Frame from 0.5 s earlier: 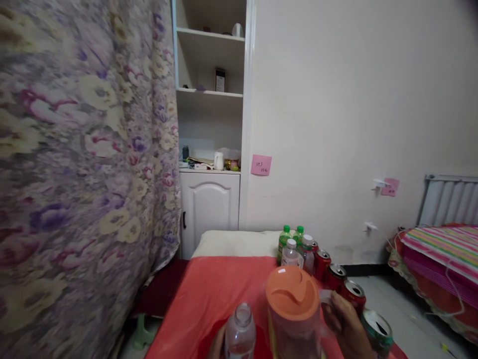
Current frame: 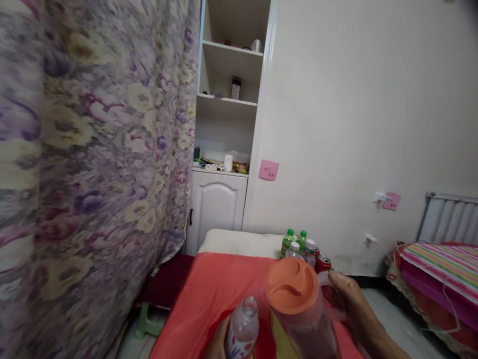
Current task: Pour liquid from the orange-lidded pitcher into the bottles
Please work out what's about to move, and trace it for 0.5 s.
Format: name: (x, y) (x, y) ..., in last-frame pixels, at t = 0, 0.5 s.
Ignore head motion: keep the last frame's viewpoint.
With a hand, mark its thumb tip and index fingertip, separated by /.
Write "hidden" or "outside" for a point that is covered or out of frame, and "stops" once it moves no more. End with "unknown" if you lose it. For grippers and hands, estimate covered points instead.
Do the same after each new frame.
right hand: (329, 272)/(331, 293) (312, 262)/(323, 283)

